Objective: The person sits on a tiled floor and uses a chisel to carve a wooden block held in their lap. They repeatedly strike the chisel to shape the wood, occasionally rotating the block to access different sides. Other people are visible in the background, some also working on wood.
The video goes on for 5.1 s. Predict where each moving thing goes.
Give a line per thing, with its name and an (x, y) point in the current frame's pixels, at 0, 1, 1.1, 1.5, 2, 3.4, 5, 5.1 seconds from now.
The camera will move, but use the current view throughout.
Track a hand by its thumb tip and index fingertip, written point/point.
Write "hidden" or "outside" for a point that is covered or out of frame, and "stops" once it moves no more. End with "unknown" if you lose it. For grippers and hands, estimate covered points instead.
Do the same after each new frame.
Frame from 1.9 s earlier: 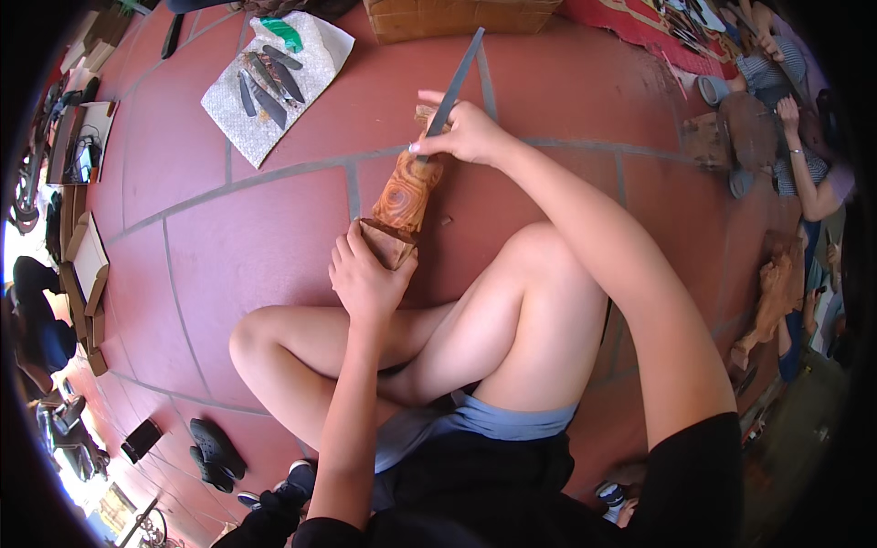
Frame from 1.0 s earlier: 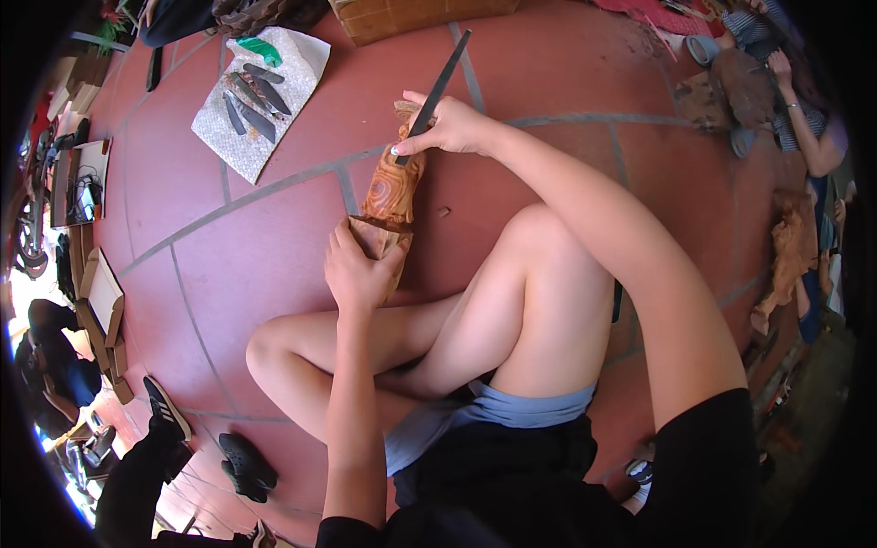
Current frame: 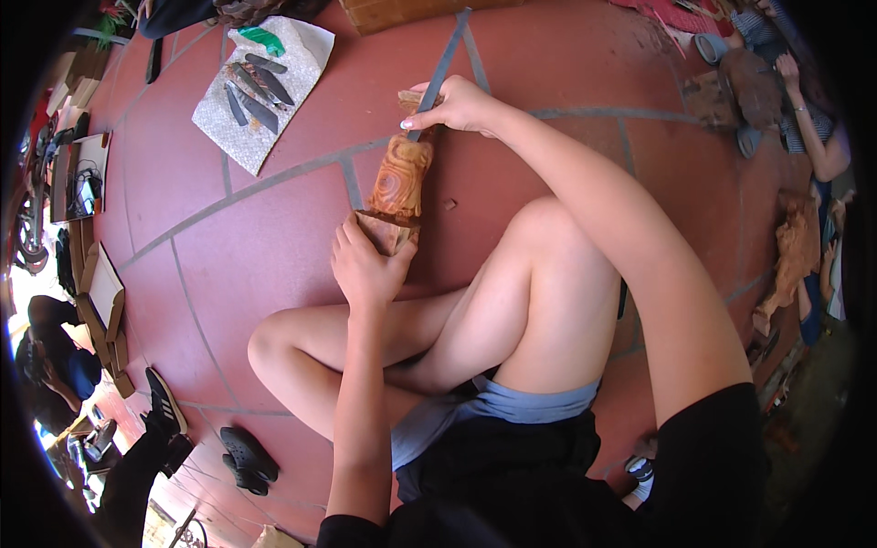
long flat metal chisel: (440, 74) (385, 129) (396, 123) (398, 147) (399, 130) (410, 109) (414, 78) (423, 70)
left hand: (409, 238)/(352, 215) (423, 245)/(364, 218) stops
right hand: (402, 129)/(409, 101) (379, 194)/(397, 184) (381, 189)/(396, 178) (383, 210)/(392, 197) (386, 182)/(402, 172) (394, 158)/(410, 144) (397, 140)/(415, 127) (403, 130)/(425, 119)

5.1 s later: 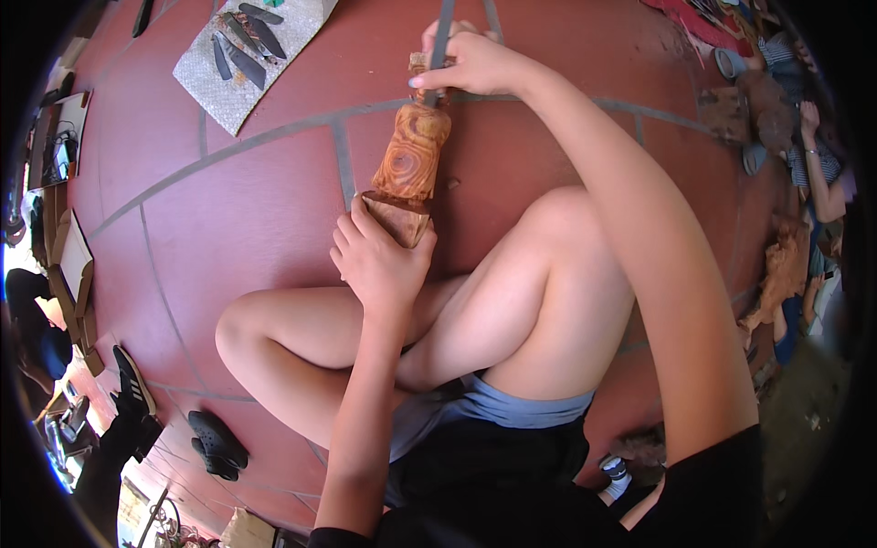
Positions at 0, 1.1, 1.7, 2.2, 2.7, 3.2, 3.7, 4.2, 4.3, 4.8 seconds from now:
carved wooden figurine: (411, 160) (377, 167) stops
long flat metal chisel: (443, 33) (415, 79) (395, 92) (409, 59) (380, 88) (396, 63) (398, 66) (376, 89) (394, 67) (376, 93)
left hand: (421, 225)/(355, 197) (380, 215)/(344, 191) stops
right hand: (411, 97)/(436, 87) (374, 155)/(389, 141) (369, 160)/(377, 142) (370, 133)/(390, 121) (361, 157)/(377, 143) (362, 140)/(380, 125) (369, 132)/(383, 119) (359, 158)/(371, 141) (360, 141)/(372, 125) (358, 166)/(369, 147)

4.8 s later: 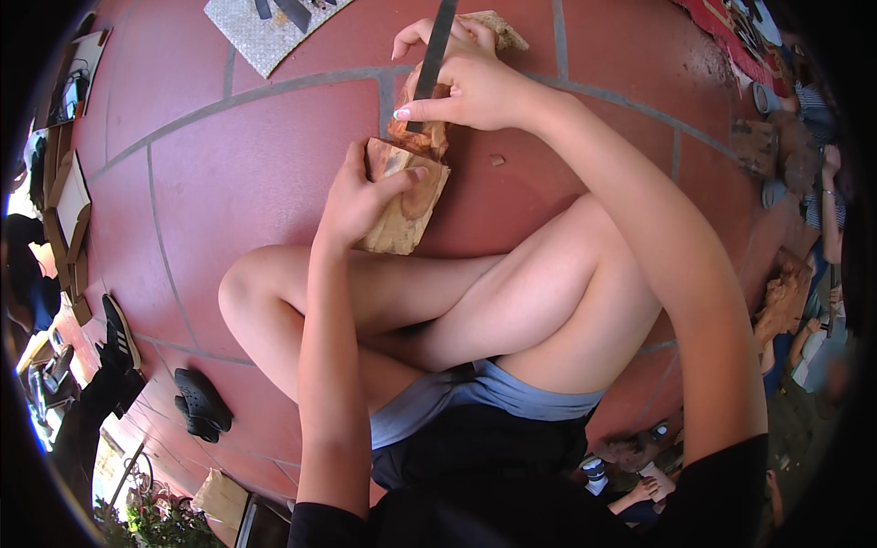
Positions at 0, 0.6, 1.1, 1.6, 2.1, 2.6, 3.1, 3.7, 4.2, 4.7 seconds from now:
carved wooden figurine: (419, 132) (420, 129) (422, 125) (420, 129) (425, 122) (411, 114) (396, 104) (394, 103) (440, 112) (456, 120)
long flat metal chisel: (436, 49) (446, 38) (472, 15) (465, 31) (500, 7) (674, 260) (702, 285) (730, 314) (748, 38) (465, 14)
left hand: (415, 172)/(383, 147) (415, 173)/(384, 146) (416, 172)/(385, 146) (415, 170)/(393, 146) (411, 168)/(393, 145) (400, 167)/(371, 145) (392, 151)/(361, 132) (386, 149)/(367, 133) (440, 174)/(379, 139) (461, 185)/(395, 146)
right hand: (406, 121)/(418, 104) (413, 108)/(425, 91) (428, 77)/(441, 62) (431, 90)/(440, 76) (448, 59)/(462, 46) (658, 277)/(664, 267) (609, 303)/(611, 301) (715, 304)/(705, 301) outside/(648, 13) (439, 70)/(475, 76)

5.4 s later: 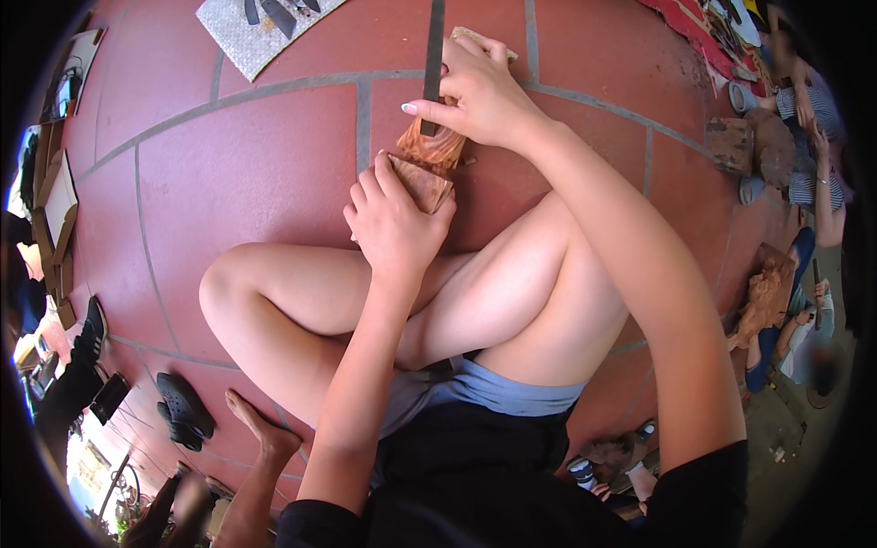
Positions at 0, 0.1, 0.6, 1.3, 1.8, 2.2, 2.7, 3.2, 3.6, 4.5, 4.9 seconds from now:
carved wooden figurine: (433, 140) (434, 138) (439, 132) (438, 125) (431, 133) (431, 137) (433, 137) (437, 129) (436, 127) (435, 129) (463, 146)
long flat metal chisel: (434, 55) (444, 45) (465, 20) (488, 22) (462, 30) (424, 46) (400, 51) (443, 20) (450, 18) (425, 23) (532, 57)
left hand: (443, 196)/(381, 156) (441, 195)/(381, 154) (439, 196)/(379, 154) (440, 193)/(375, 156) (437, 193)/(376, 156) (437, 193)/(376, 158) (438, 193)/(375, 158) (440, 192)/(376, 157) (441, 191)/(378, 156) (438, 193)/(378, 154) (467, 219)/(417, 171)
right hand: (411, 114)/(448, 105) (418, 99)/(452, 96) (429, 72)/(460, 77) (445, 48)/(460, 51) (426, 72)/(443, 75) (409, 93)/(432, 92) (391, 106)/(425, 106) (419, 59)/(450, 67) (424, 58)/(454, 68) (413, 52)/(444, 57) (504, 56)/(504, 79)

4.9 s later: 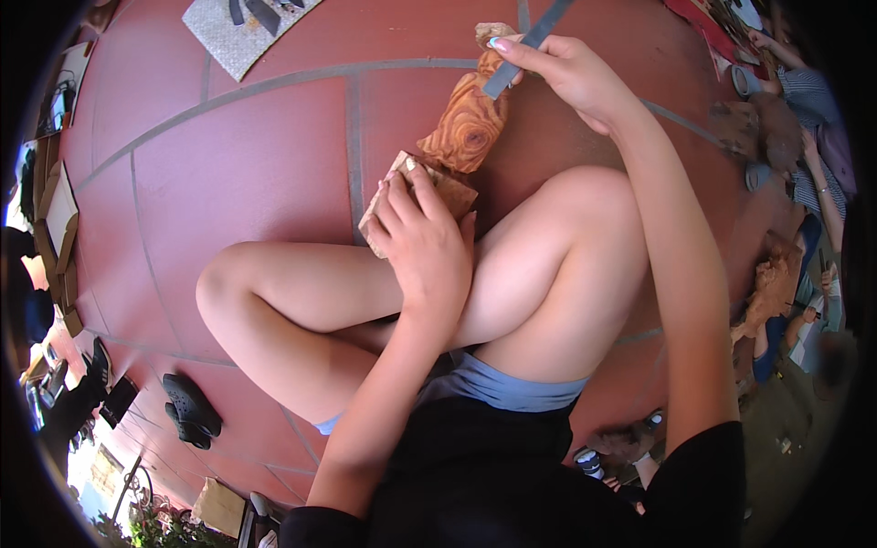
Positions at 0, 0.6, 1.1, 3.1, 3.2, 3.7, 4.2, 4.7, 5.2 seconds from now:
carved wooden figurine: (460, 137) (433, 128) (427, 133) (504, 300) (507, 300) (512, 296) (514, 286) (513, 303) (516, 290)
long flat metal chisel: (530, 41) (536, 40) (720, 133) (656, 351) (695, 308) (659, 345) (699, 301) (612, 371) (679, 326)
left hand: (467, 212)/(413, 164) (463, 107)/(403, 108) (394, 55)/(424, 73) (496, 239)/(516, 232) (500, 234)/(524, 231) (506, 236)/(520, 224) (519, 233)/(525, 231) (522, 238)/(535, 243) (516, 238)/(521, 219)
right hand: (499, 42)/(501, 65) (505, 35)/(515, 71) (678, 94)/(600, 84) (535, 359)/(549, 344) (559, 344)/(568, 328) (532, 348)/(552, 336) (560, 323)/(576, 310) (533, 361)/(558, 345) (548, 343)/(565, 327)

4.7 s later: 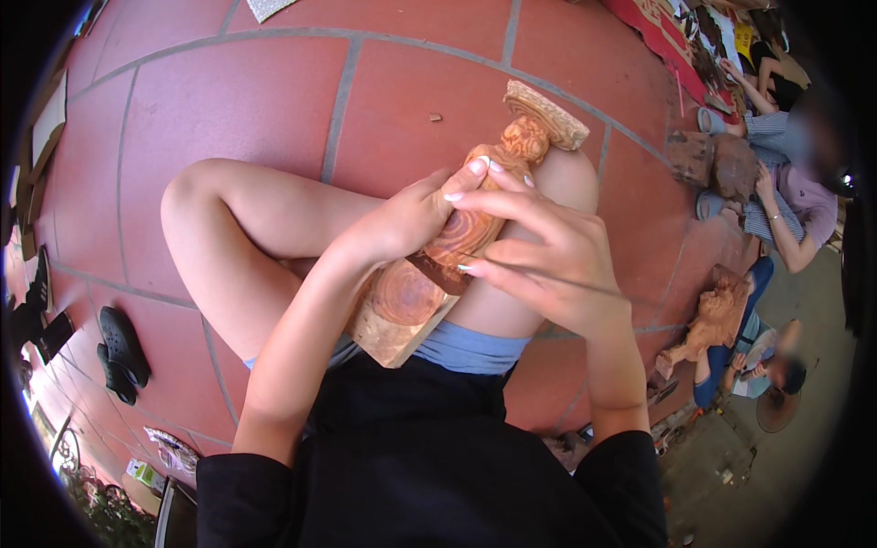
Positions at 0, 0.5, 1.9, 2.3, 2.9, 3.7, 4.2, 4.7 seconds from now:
carved wooden figurine: (463, 229) (465, 228) (464, 230) (464, 229) (468, 226) (462, 223) (445, 215) (433, 208)
long flat metal chisel: (555, 278) (616, 233) (619, 222) (619, 203) (646, 173) (632, 122) (612, 175) (614, 165)
left hand: (478, 156)/(488, 188) (472, 171)/(477, 172) (475, 153)/(486, 190) (476, 146)/(503, 177) (469, 157)/(487, 169) (468, 144)/(478, 168) (446, 138)/(453, 176) (432, 133)/(449, 172)
right hand: (480, 259)/(503, 252) (494, 241)/(511, 233) (497, 229)/(508, 224) (496, 219)/(524, 216) (522, 187)/(548, 185) (530, 156)/(544, 167) (515, 193)/(532, 205) (515, 166)/(532, 185)

